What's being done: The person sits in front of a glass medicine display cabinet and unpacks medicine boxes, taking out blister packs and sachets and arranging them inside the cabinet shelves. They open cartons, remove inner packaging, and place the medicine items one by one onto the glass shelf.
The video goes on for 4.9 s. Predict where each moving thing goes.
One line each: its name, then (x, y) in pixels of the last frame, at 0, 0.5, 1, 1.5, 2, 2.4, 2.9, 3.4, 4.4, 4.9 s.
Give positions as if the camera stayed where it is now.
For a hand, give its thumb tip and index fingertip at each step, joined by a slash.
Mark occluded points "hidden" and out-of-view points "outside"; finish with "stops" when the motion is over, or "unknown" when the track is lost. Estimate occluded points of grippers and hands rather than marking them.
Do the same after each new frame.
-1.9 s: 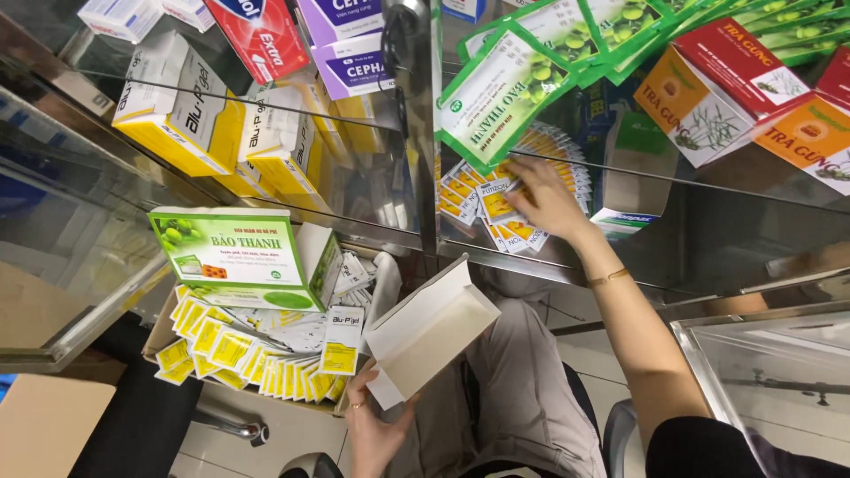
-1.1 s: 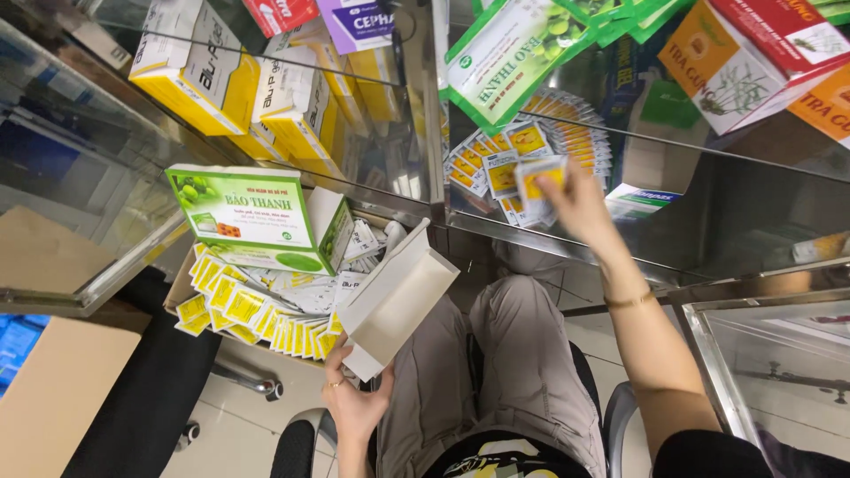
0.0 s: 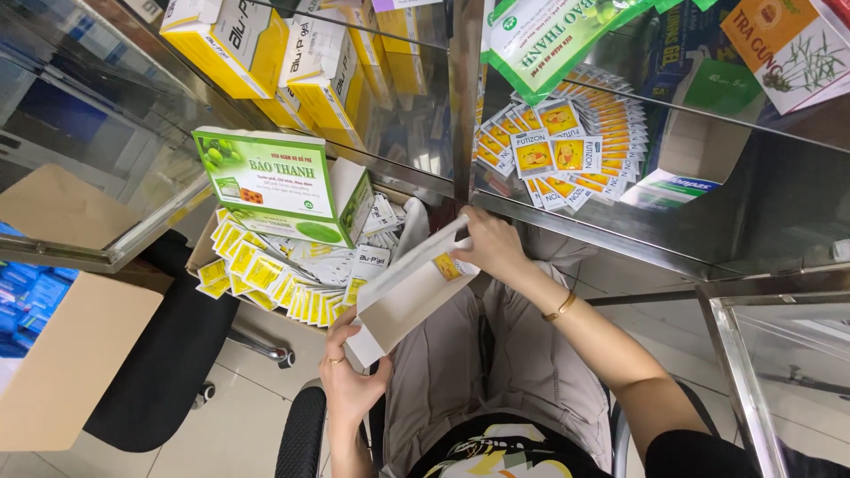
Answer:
open white carton: (409, 292) (421, 302) (421, 297) (424, 306) (428, 305) (427, 301) (436, 300) (431, 290) stops
yellow and white Futizon sachet: (449, 266) (470, 279) (476, 279) (459, 269) (471, 262) (474, 265) (476, 265) (466, 253) hidden hidden
yellow and white Futizon sachet: (534, 155) (534, 155) (534, 155) (534, 155) (534, 155) (534, 155) (528, 156) (506, 212) (475, 251) (467, 247)
yellow and white Futizon sachet: (575, 154) (575, 154) (575, 154) (575, 154) (575, 154) (575, 154) (575, 154) (575, 154) (565, 162) (541, 201)
left hand: (385, 352)/(353, 327) (389, 353)/(379, 336) (406, 366)/(377, 301) (405, 365)/(379, 317) (417, 354)/(387, 317) (413, 347)/(373, 309) (414, 345)/(385, 309) (418, 340)/(386, 301) stops
right hand: (452, 257)/(463, 227) (463, 267)/(468, 256) (467, 266)/(470, 256) (467, 262)/(472, 233) (481, 265)/(485, 246) (493, 246)/(497, 235) (536, 162)/(524, 121) (538, 191)/(535, 182) (563, 179)/(601, 148) (559, 200)/(567, 189)

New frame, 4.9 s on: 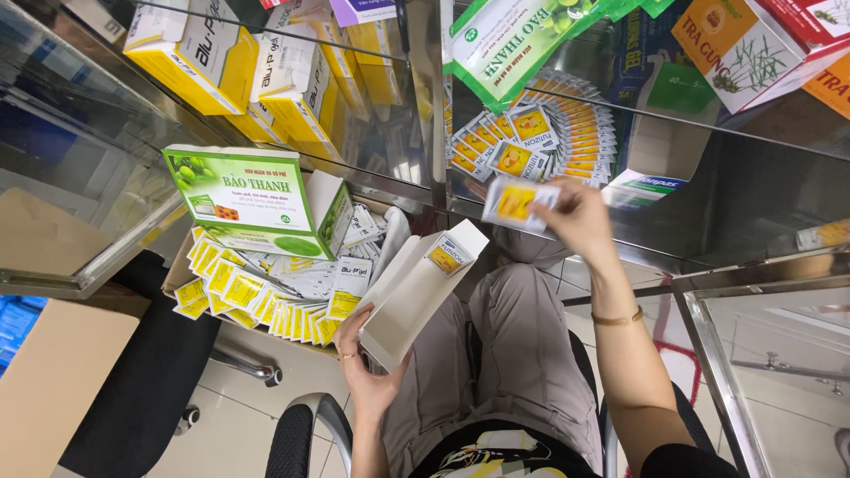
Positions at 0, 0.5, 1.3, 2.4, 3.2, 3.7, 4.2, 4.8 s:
yellow and white Futizon sachet: (518, 204) (459, 260) (448, 257) hidden hidden hidden hidden hidden
yellow and white Futizon sachet: (514, 159) (514, 159) (518, 157) (442, 261) (448, 264) (448, 265) (449, 267) hidden
yellow and white Futizon sachet: hidden hidden hidden (530, 187) (534, 200) (492, 252) (474, 246) (450, 266)
right hand: (536, 203)/(544, 191) (463, 260)/(462, 235) (517, 170)/(542, 151) (531, 182)/(540, 173) (538, 232)/(539, 214) (515, 249)/(514, 241) (495, 242)/(498, 229) (517, 236)/(528, 209)

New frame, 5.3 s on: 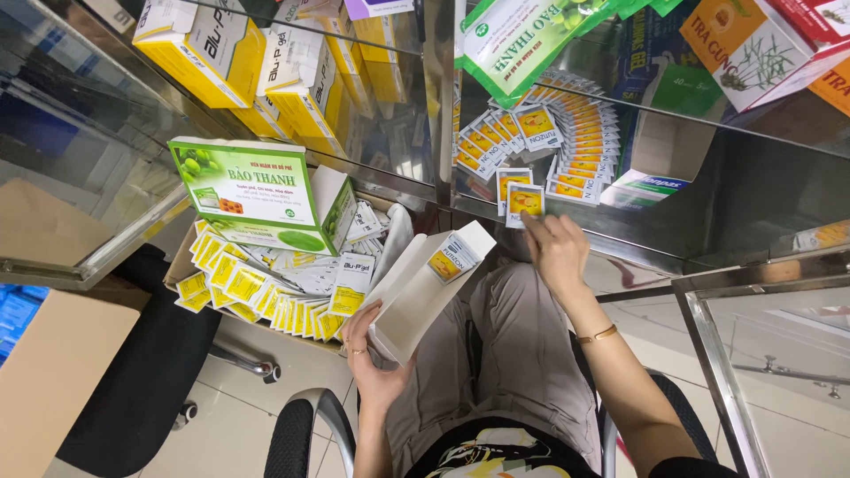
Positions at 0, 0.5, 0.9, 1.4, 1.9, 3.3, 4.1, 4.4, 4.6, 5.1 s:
open white carton: (424, 291) (422, 294) (425, 299) (422, 294) (420, 293) (418, 292) (366, 286) (365, 289) (364, 287) (370, 283)
yellow and white Futizon sachet: (525, 204) (484, 247) (463, 261) (443, 267) (440, 267) hidden hidden hidden hidden hidden
yellow and white Futizon sachet: (511, 186) (511, 186) (511, 186) (512, 199) (506, 245) (437, 268) (397, 261) hidden hidden hidden
yellow and white Futizon sachet: (537, 127) (537, 127) (537, 127) (537, 127) (537, 127) (531, 120) (450, 236) (407, 253) (393, 263) (393, 264)
left hand: (411, 343)/(378, 310) (412, 343)/(380, 310) (416, 346)/(384, 313) (410, 345)/(375, 312) (408, 344)/(373, 312) (408, 344)/(369, 311) (358, 333)/(317, 302) stops
right hand: (525, 231)/(527, 216) (508, 249)/(506, 241) (476, 261)/(472, 226) (508, 241)/(513, 205) (535, 236)/(532, 228) (536, 147)/(537, 127) (473, 234)/(475, 211) (420, 250)/(413, 221) (412, 253)/(409, 232) (498, 157)/(520, 125)

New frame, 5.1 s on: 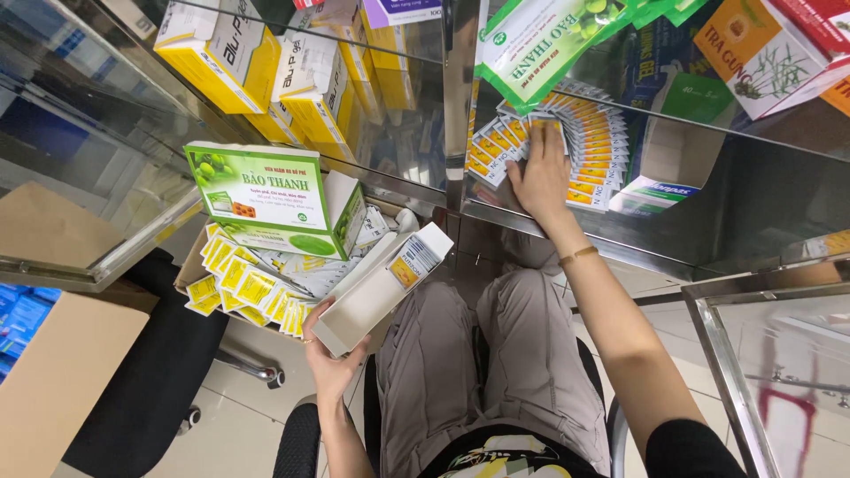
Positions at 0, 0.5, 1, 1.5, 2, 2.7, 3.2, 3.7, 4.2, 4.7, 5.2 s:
yellow and white Futizon sachet: (545, 130) (521, 163) (414, 260) (418, 270) (401, 275) (399, 277) (396, 276) hidden hidden hidden hidden
yellow and white Futizon sachet: hidden (523, 146) (523, 146) (523, 146) (523, 146) (517, 164) (428, 262) (413, 256) (396, 280) stops
yellow and white Futizon sachet: hidden hidden hidden hidden hidden (511, 137) (511, 137) (511, 137) (511, 137) (506, 133) (505, 171)
right hand: (509, 164)/(531, 132) (535, 178)/(532, 168) (432, 273)/(429, 271) (440, 278)/(439, 280) (459, 242)/(452, 249) (542, 169)/(544, 165) (438, 250)/(439, 231) (422, 246)/(424, 241) (512, 212)/(519, 202) (486, 148)/(504, 124) (513, 184)/(512, 162)

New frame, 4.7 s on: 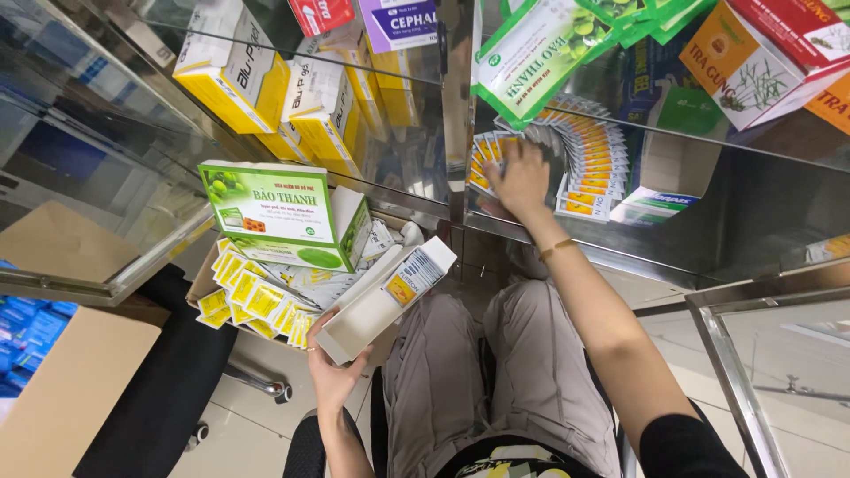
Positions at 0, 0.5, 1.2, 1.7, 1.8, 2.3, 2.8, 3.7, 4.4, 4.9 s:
yellow and white Futizon sachet: (509, 149) (508, 185) (403, 288) (395, 294) (395, 296) (399, 293) (393, 294) (396, 290) stops
yellow and white Futizon sachet: hidden (496, 155) (496, 155) (496, 155) (496, 155) (496, 155) (496, 155) (496, 155) (488, 146) (515, 176)
right hand: (491, 163)/(508, 140) (516, 198)/(515, 176) (424, 284)/(410, 278) (446, 288)/(432, 280) (479, 273)/(463, 262) outside outside (528, 244)/(528, 236) (471, 167)/(490, 140) (535, 182)/(535, 173)

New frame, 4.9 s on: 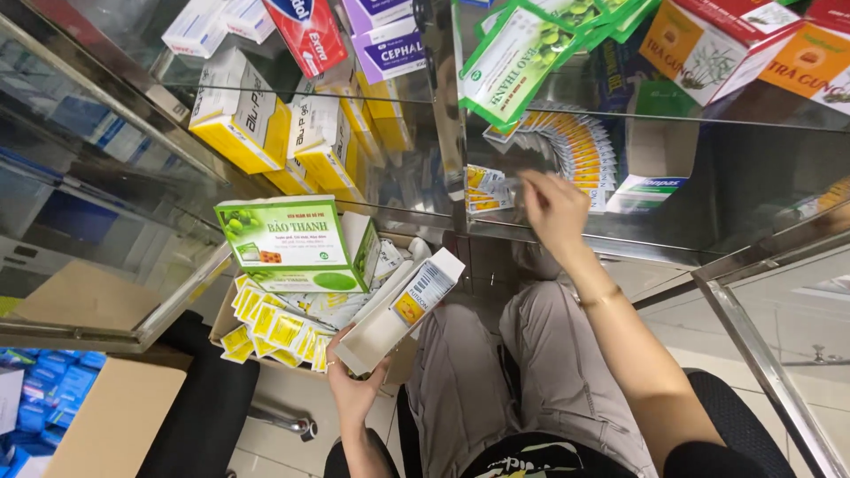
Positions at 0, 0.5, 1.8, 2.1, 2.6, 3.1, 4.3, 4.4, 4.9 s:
yellow and white Futizon sachet: (506, 183) (414, 306) (416, 302) (413, 301) hidden hidden hidden hidden hidden
yellow and white Futizon sachet: hidden (482, 179) (482, 175) (501, 175) (430, 297) (415, 300) stops
yellow and white Futizon sachet: hidden hidden hidden (480, 183) (480, 183) (480, 183) (516, 191) (517, 190) (530, 207)
left hand: (387, 361)/(350, 328) (389, 358)/(354, 324) stops
right hand: (525, 187)/(524, 178) (421, 304)/(418, 300) (475, 188)/(496, 164) (506, 178)/(514, 170) (436, 284)/(439, 274) (452, 254)/(456, 252) (522, 196)/(534, 184) (524, 194)/(533, 188) (542, 213)/(548, 194)

